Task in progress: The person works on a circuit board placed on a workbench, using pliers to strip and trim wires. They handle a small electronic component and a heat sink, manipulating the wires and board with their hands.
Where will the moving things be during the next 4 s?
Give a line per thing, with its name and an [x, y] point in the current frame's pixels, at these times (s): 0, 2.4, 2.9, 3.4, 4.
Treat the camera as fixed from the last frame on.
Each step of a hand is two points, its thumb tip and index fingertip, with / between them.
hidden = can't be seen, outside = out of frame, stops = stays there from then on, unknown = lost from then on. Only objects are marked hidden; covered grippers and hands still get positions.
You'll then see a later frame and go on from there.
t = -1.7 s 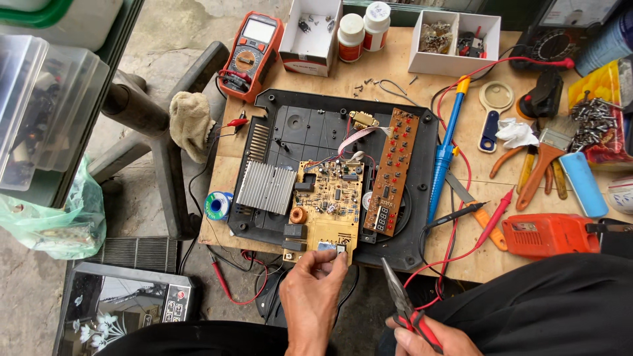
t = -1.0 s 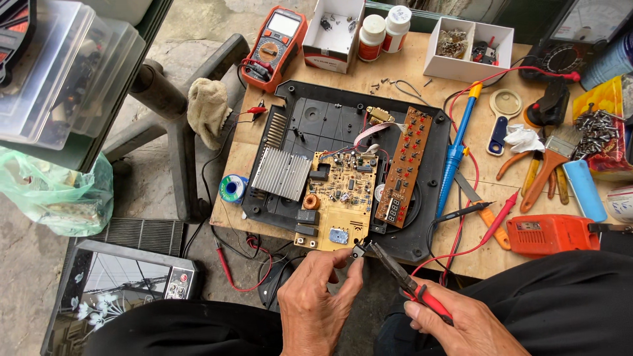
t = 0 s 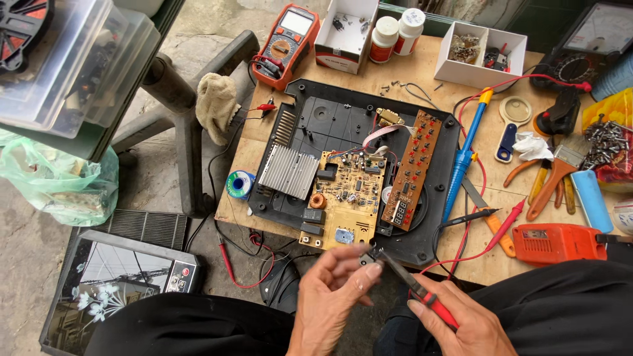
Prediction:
red-handled needle-nose pliers: [418, 290] [422, 329] [427, 328] [427, 316] [428, 297]
small black transistor: [368, 258] [385, 286] [388, 285] [394, 275] [387, 255]
left hand: [374, 268]/[365, 248] [389, 295]/[390, 289] [395, 297]/[393, 288] [397, 284]/[398, 281] [378, 268]/[379, 249]
right hand: [414, 310]/[413, 272] [426, 327]/[384, 314] [439, 330]/[397, 323] [414, 333]/[398, 320] [420, 314]/[403, 301]

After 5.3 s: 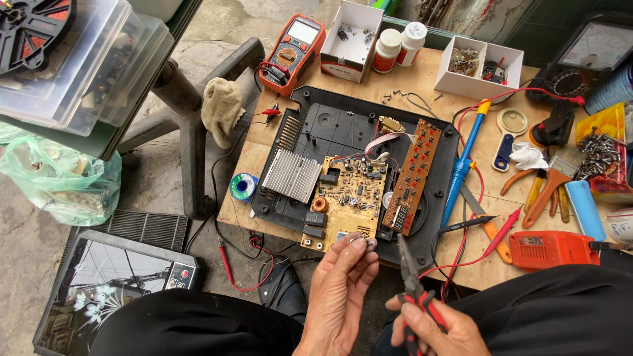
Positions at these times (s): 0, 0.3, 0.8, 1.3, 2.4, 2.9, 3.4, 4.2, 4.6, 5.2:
red-handled needle-nose pliers: [413, 288] [403, 298] [414, 302] [422, 308] hidden [423, 305] [418, 299] stops
small black transistor: [368, 241] [372, 242] [377, 245] [387, 251] [388, 250] [390, 248] [389, 244] stops
left hand: [360, 243]/[359, 236] [366, 246]/[364, 237] [375, 251]/[373, 243] [384, 255]/[384, 245] [387, 256]/[388, 246] [389, 254]/[389, 246] [387, 250]/[386, 244] stops
right hand: [407, 304]/[387, 305] [401, 316]/[378, 317] [414, 322]/[391, 328] [422, 325]/[406, 338] unknown

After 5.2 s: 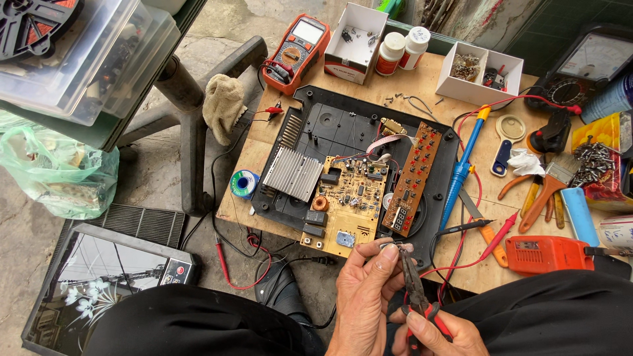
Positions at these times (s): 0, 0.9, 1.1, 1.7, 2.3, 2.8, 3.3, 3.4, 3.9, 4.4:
left hand: [392, 250]/[388, 247] [390, 251]/[392, 247] [391, 251]/[393, 247] [392, 250]/[390, 245] [386, 249]/[383, 241] [384, 248]/[382, 244] [386, 248]/[384, 244] [385, 249]/[384, 243] [376, 247]/[377, 238] [375, 251]/[377, 240]
right hand: [409, 316]/[392, 320] [421, 323]/[401, 334] [420, 322]/[405, 330] [413, 314]/[405, 337] [408, 317]/[388, 316] [407, 312]/[387, 319] [409, 310]/[394, 323] [409, 311]/[397, 325] [407, 321]/[387, 323] [404, 319]/[384, 329]

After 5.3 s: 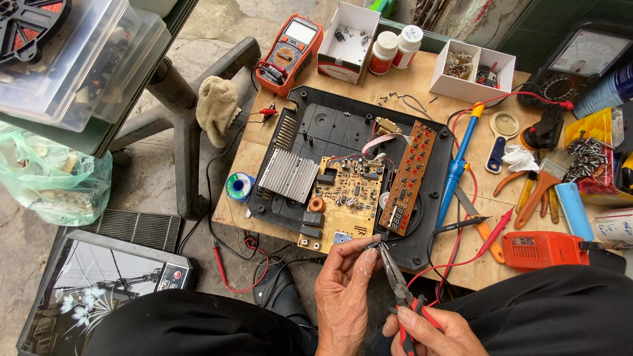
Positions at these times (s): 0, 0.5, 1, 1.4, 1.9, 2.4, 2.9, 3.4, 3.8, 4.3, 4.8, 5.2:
red-handled needle-nose pliers: [404, 296] [405, 295] [413, 303] [490, 189] [479, 192] stops
small black transistor: [375, 245] [374, 247] [363, 250] [346, 239] [350, 251] [360, 249] stops
left hand: [371, 254]/[373, 243] [371, 256]/[374, 245] [356, 255]/[359, 250] [347, 246]/[342, 234] [349, 258]/[346, 253] [354, 252]/[357, 253] stops
right hand: [401, 311]/[385, 329] [401, 309]/[393, 334] [419, 323]/[401, 329] [480, 202]/[466, 215] [468, 198]/[498, 191] [372, 250]/[368, 256] [371, 255]/[366, 255] [371, 257]/[366, 255] [371, 254]/[366, 253] [376, 248]/[374, 245] stops

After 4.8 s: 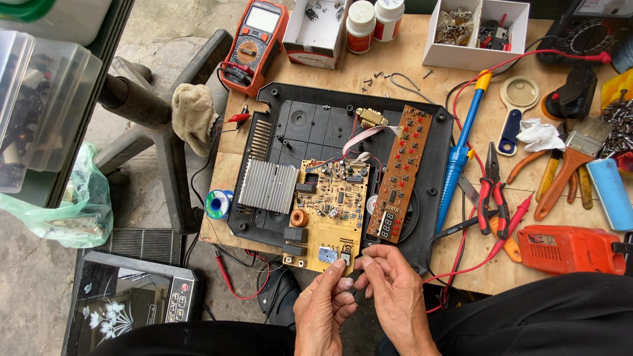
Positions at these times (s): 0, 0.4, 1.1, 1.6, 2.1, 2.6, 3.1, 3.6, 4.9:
red-handled needle-nose pliers: [492, 182] [492, 182] [492, 182] [492, 182] [492, 182] [494, 181] [472, 247] [376, 295] [380, 301]
small black transistor: [345, 258] [344, 259] [344, 259] [344, 260] [344, 261] [345, 260] [323, 258] [318, 257] [328, 263]
left hand: [338, 260]/[341, 270] [338, 261]/[341, 269] [338, 261]/[341, 270] [338, 261]/[341, 272] [341, 263]/[341, 273] [339, 265]/[340, 264] [315, 266]/[317, 243] [310, 272]/[315, 247] [317, 276]/[321, 261]
right hand: [366, 259]/[363, 253] [366, 260]/[362, 255] [366, 257]/[362, 252] [352, 248]/[350, 251] [386, 246]/[379, 239] [484, 187]/[505, 179] [469, 243]/[447, 218] [376, 317]/[362, 310] [383, 325]/[373, 322]

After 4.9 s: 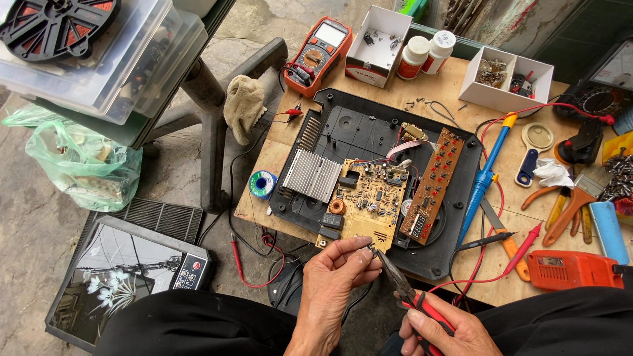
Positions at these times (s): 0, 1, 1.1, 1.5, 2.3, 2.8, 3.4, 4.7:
red-handled needle-nose pliers: [408, 294] [413, 297] [414, 295] [421, 297] [414, 295] stops
left hand: [369, 252]/[370, 242] [379, 259]/[377, 241] [377, 262]/[375, 238] [378, 261]/[375, 243] [372, 256]/[375, 243] [373, 258]/[378, 244] [373, 258]/[380, 244] [368, 252]/[376, 243]
right hand: [410, 315]/[398, 313] [413, 305]/[394, 304] [415, 303]/[398, 303] [427, 310]/[411, 314] [422, 308]/[401, 305] stops

